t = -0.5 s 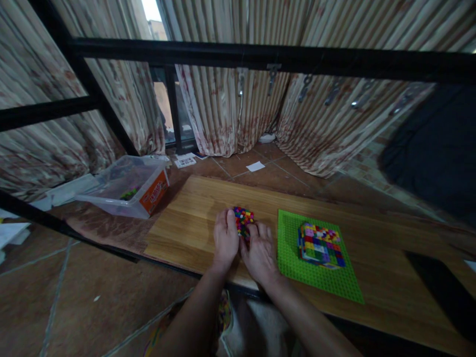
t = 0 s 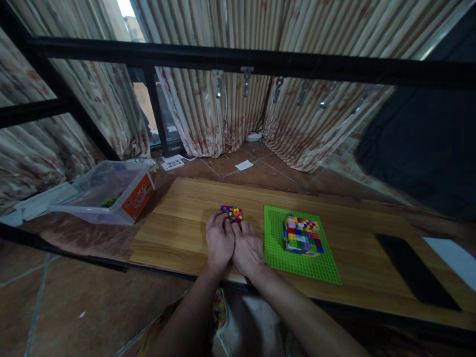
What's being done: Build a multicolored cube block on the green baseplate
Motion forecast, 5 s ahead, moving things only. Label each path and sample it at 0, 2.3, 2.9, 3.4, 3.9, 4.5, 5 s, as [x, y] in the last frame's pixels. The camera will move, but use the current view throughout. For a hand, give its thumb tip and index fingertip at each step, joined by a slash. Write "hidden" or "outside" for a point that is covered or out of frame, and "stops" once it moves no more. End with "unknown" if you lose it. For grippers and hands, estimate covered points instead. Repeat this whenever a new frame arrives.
left hand: [227, 220]/[230, 215] [220, 227]/[226, 223] [225, 228]/[230, 224] [225, 227]/[227, 222] [227, 229]/[230, 223] [227, 227]/[232, 224] [222, 226]/[230, 223]
right hand: [234, 235]/[231, 231] [232, 238]/[227, 231] [234, 237]/[230, 235] [233, 238]/[229, 234] [233, 239]/[228, 231] [234, 239]/[229, 235] [230, 242]/[226, 240]

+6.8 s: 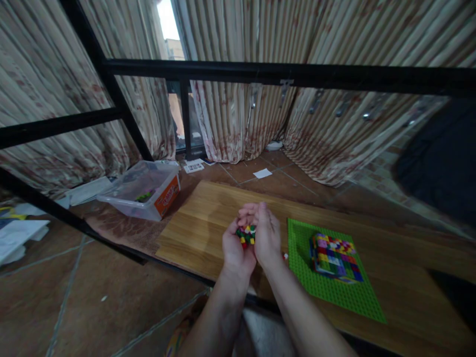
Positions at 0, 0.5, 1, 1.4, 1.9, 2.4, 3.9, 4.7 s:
handful of small multicolored bricks: [247, 234] [240, 233] [226, 231] [226, 231] [231, 232] [233, 234] stops
left hand: [241, 220]/[247, 219] [235, 220]/[238, 217] [223, 219]/[225, 216] [222, 218]/[226, 216] [226, 220]/[230, 217] [230, 222]/[232, 219] [232, 223]/[236, 220] [233, 223]/[237, 220]
right hand: [261, 203]/[245, 208] [274, 212]/[271, 204] [242, 251]/[260, 230] [253, 239]/[261, 226] [252, 239]/[254, 239] [250, 242]/[251, 243] [251, 239]/[253, 240] [248, 239]/[251, 243]

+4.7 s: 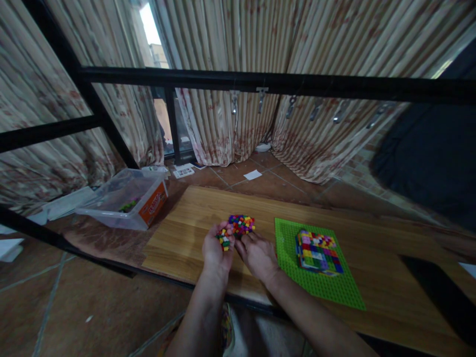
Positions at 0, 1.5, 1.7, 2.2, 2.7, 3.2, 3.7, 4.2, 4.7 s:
handful of small multicolored bricks: [225, 238] [223, 237] [223, 237] [223, 237] [225, 234] [225, 236] [234, 236] [235, 237] [240, 239]
left hand: [221, 227]/[225, 224] [220, 226]/[222, 223] [220, 225]/[222, 223] [221, 226]/[224, 223] [221, 225]/[226, 222] [221, 225]/[226, 222] [231, 222]/[235, 218] stops
right hand: [237, 241]/[241, 246] [240, 240]/[239, 243] [240, 241]/[239, 244] [240, 240]/[240, 243] [239, 241]/[242, 243] [240, 239]/[243, 246] [252, 202]/[252, 221] [245, 201]/[237, 221] [259, 191]/[252, 206]

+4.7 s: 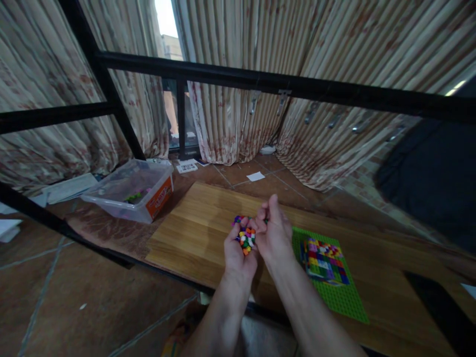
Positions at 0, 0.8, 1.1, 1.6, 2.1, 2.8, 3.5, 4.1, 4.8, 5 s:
handful of small multicolored bricks: [247, 240] [233, 235] [234, 235] [237, 239] [243, 239] [241, 231] [286, 245] [291, 246] [294, 242] [296, 241]
small pink brick: hidden [267, 260] [267, 260] [264, 255] [268, 233] [287, 248] [327, 245] [322, 246] hidden hidden
left hand: [241, 223]/[244, 220] [227, 220]/[231, 217] [229, 220]/[233, 220] [234, 224]/[236, 222] [238, 226]/[240, 222] [239, 219]/[241, 219] [283, 228]/[290, 231] [288, 231]/[294, 233] [287, 226]/[295, 226] [290, 226]/[299, 226]
right hand: [274, 194]/[265, 208] [280, 246]/[276, 244] [275, 261]/[267, 251] [267, 254]/[261, 256] [266, 228]/[260, 227] [286, 249]/[281, 246] [330, 249]/[324, 247] [322, 247]/[321, 237] [323, 257]/[315, 252] [310, 255]/[304, 249]

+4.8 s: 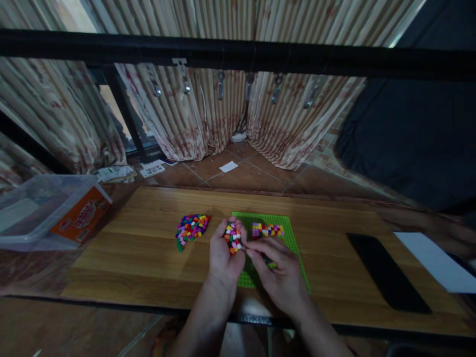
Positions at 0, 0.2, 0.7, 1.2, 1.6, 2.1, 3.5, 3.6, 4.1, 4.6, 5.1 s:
handful of small multicolored bricks: [234, 237] [234, 237] [233, 236] [232, 236] [232, 237] [238, 238] [242, 247] [242, 247] [240, 252] [234, 247] [234, 247]
small white brick: hidden [240, 244] [269, 233] [264, 233] [263, 234] hidden hidden hidden hidden hidden hidden
small white brick: hidden hidden hidden hidden hidden hidden [252, 229] [250, 231] [248, 235] [274, 232] [270, 234]
left hand: [228, 221]/[232, 220] [229, 221]/[234, 220] [228, 221]/[230, 219] [227, 221]/[229, 219] [228, 222]/[229, 220] [232, 223]/[235, 221] [244, 226]/[247, 232] [248, 228]/[248, 236] [249, 235]/[250, 239] [240, 231]/[242, 234] [240, 230]/[241, 233]
right hand: [253, 250]/[244, 247] [242, 250]/[237, 244] [270, 237]/[267, 235] [267, 235]/[267, 233] [264, 235]/[267, 224] [270, 232]/[266, 225] [257, 232]/[249, 226] [256, 232]/[249, 225] [250, 235]/[248, 236] [277, 234]/[273, 232] [270, 235]/[272, 233]

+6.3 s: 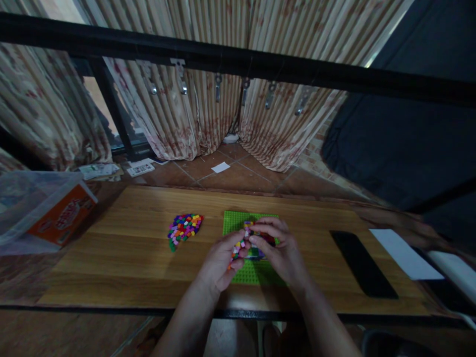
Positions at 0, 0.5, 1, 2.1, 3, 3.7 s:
small white brick: [248, 233] [250, 236] [273, 229] [262, 232] [264, 229] hidden
right hand: [253, 238]/[250, 231] [251, 237]/[249, 239] [274, 231]/[272, 229] [263, 231]/[262, 232] [263, 226]/[261, 222] [249, 237]/[243, 234]

